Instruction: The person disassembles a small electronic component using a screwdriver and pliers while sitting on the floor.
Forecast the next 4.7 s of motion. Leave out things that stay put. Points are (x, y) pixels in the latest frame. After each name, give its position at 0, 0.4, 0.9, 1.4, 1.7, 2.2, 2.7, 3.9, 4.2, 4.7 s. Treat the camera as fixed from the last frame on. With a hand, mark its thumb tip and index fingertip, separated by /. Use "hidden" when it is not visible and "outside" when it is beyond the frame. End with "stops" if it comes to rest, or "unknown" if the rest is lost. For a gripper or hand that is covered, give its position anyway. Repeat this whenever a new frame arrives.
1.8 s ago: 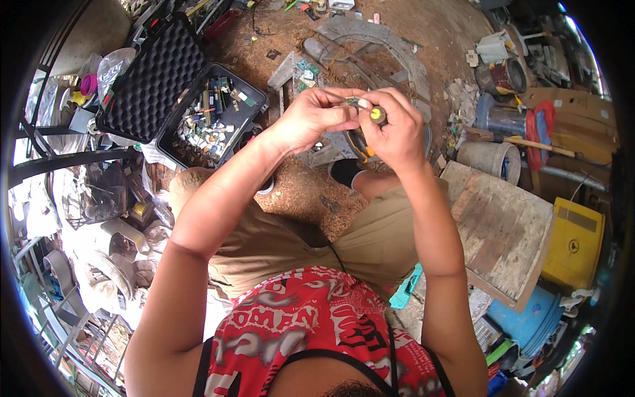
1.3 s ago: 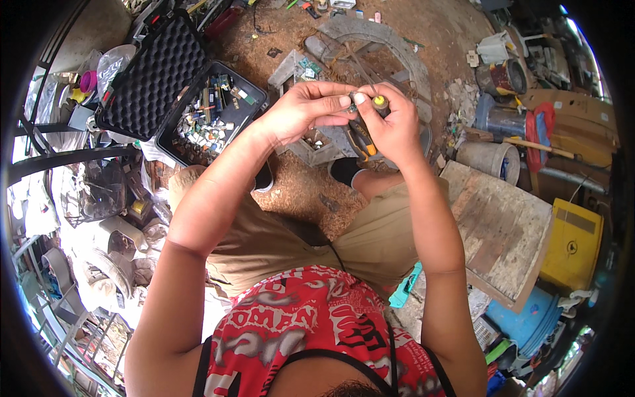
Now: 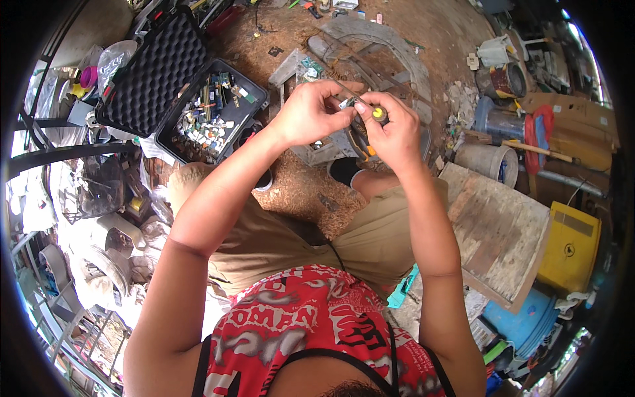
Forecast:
yellow and black screwdriver: (376, 112) (383, 118) (388, 125) (386, 111) (394, 119) (423, 105) (422, 94) (381, 94) (480, 146) (457, 177)
small green circuit board: (348, 103) (354, 108) (357, 109) (359, 95) (355, 89) (341, 73) (343, 79) (351, 88) (462, 129) hidden
left hand: (351, 113)/(356, 94) (358, 122)/(359, 100) (354, 121)/(360, 105) (347, 103)/(349, 98) (347, 91)/(340, 94) (334, 69)/(340, 79) (334, 70)/(343, 76) (345, 82)/(348, 73) (313, 73)/(302, 67) (313, 86)/(292, 70)
right hand: (362, 108)/(365, 97) (367, 114)/(369, 100) (367, 115)/(373, 107) (367, 102)/(373, 96) (363, 98)/(372, 99) (398, 90)/(394, 89) (399, 83)/(404, 81) (360, 88)/(359, 80) (468, 130)/(465, 126) (452, 162)/(448, 162)

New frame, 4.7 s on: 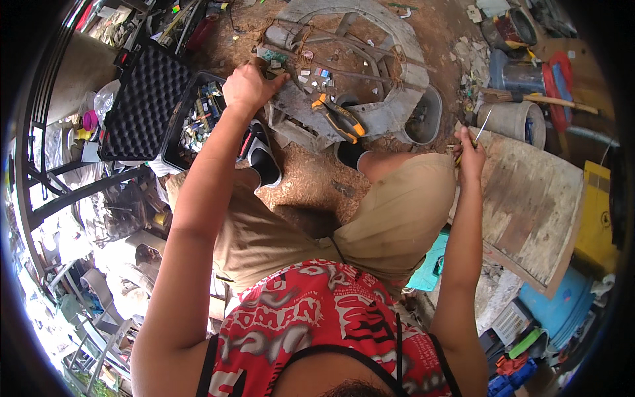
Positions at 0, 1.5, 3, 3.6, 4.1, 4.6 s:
yellow and black screwdriver: (473, 144) (352, 57) stops
white-labelled circuit card: hidden (308, 73) (296, 53) stops
left hand: (285, 76)/(261, 66) (298, 84)/(290, 64) (294, 66)/(294, 41) stops
right hand: (464, 127)/(461, 128) (318, 64)/(312, 61) (307, 64)/(303, 42) stops

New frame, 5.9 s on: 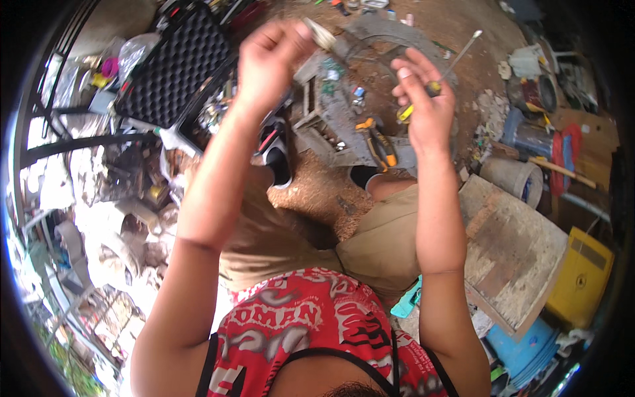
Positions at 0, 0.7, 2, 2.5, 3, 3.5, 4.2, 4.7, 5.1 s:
yellow and black screwdriver: (435, 87) (440, 93) (456, 86) (423, 89) (384, 97) (399, 90) (396, 101) (376, 102) (372, 102)
white-labelled circuit card: (320, 35) (228, 92) hidden hidden hidden hidden hidden hidden hidden
small green circuit board: hidden hidden hidden (339, 78) (353, 103) (348, 103) (332, 113) stops
left hand: (295, 27)/(303, 30) (237, 97)/(238, 103) (320, 93)/(318, 80) (333, 78)/(334, 85) (353, 106)/(353, 99) (355, 108)/(353, 102) (337, 118)/(338, 112) stops
right hand: (403, 70)/(407, 52) (415, 74)/(415, 59) (436, 70)/(433, 54) (397, 80)/(392, 70) (362, 98)/(361, 95) (390, 103)/(390, 81) (405, 105)/(415, 82) (372, 106)/(383, 79) (367, 108)/(373, 78)

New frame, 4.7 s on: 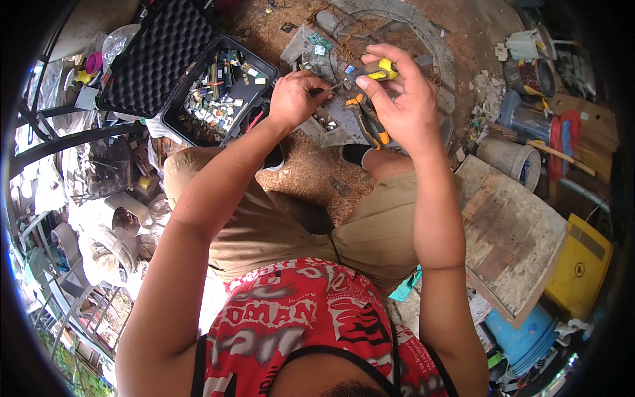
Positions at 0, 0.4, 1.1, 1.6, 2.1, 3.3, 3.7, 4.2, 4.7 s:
yellow and black screwdriver: (365, 72) (361, 74) (359, 71) (355, 68) (353, 63) (354, 71) (358, 74) (357, 74) (382, 76)
orange and black pliers: (366, 118) (366, 118) (366, 118) (366, 118) (366, 118) (379, 98) (380, 97) (407, 95) (364, 105)
left hand: (328, 96)/(327, 87) (328, 96)/(326, 87) (328, 96)/(327, 87) (328, 93)/(327, 86) (335, 94)/(327, 86) (338, 94)/(326, 90) (340, 94)/(328, 90) (342, 94)/(327, 90) (346, 83)/(334, 75)
right hand: (361, 78)/(372, 48) (356, 81)/(361, 48) (352, 80)/(355, 41) (349, 75)/(351, 28) (346, 70)/(349, 21) (383, 122)/(403, 95) (399, 127)/(419, 86) (395, 119)/(423, 70) (358, 121)/(379, 98)

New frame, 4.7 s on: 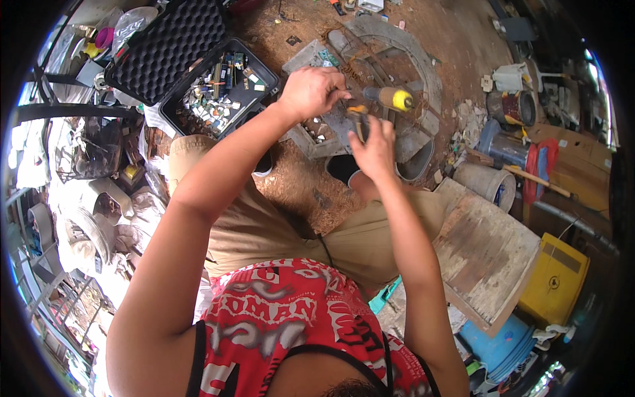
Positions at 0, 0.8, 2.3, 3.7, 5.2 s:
yellow and black screwdriver: (379, 95) (397, 135) (399, 148) (395, 132) (383, 113)
small green circuit board: (331, 96) (344, 86) (351, 93) (351, 80) (360, 104)
left hand: (347, 97)/(337, 89) (348, 93)/(352, 78) (349, 95)/(355, 88) (354, 84)/(364, 68) (358, 102)/(375, 99)
right hand: (351, 134)/(372, 115) (405, 158)/(407, 128) (401, 160)/(406, 135) (396, 147)/(399, 123) (368, 111)/(374, 102)

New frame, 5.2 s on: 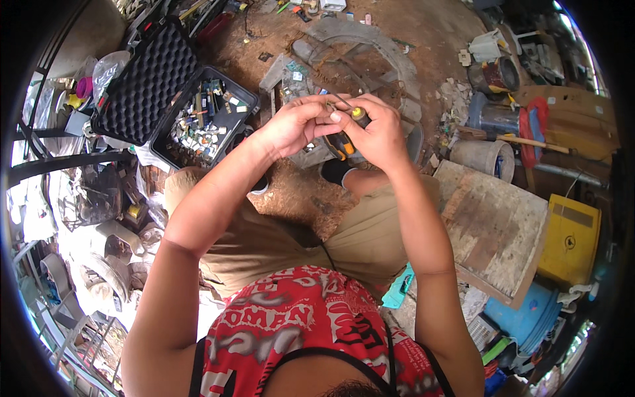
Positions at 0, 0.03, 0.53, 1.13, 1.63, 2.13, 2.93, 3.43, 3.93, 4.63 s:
yellow and black screwdriver: (355, 112) (355, 113) (351, 107) (368, 100) (348, 101) (359, 96) (397, 92) (387, 83) (446, 125) (456, 156)
small green circuit board: (331, 108) (331, 108) (335, 106) (336, 102) (327, 96) (340, 90) (309, 78) (315, 83) (428, 111) hidden
left hand: (329, 106)/(346, 100) (329, 108)/(345, 101) (337, 108)/(345, 103) (333, 106)/(345, 91) (329, 97)/(335, 94) (334, 91)/(341, 87) (305, 73)/(313, 70) (309, 77)/(318, 77) (308, 79)/(302, 76) (280, 94)/(270, 89)
right hand: (340, 114)/(344, 103) (341, 116)/(344, 105) (341, 109)/(343, 102) (344, 102)/(342, 103) (339, 102)/(345, 86) (342, 95)/(350, 86) (376, 83)/(376, 84) (367, 81)/(369, 77) (430, 115)/(430, 112) (449, 142)/(447, 140)

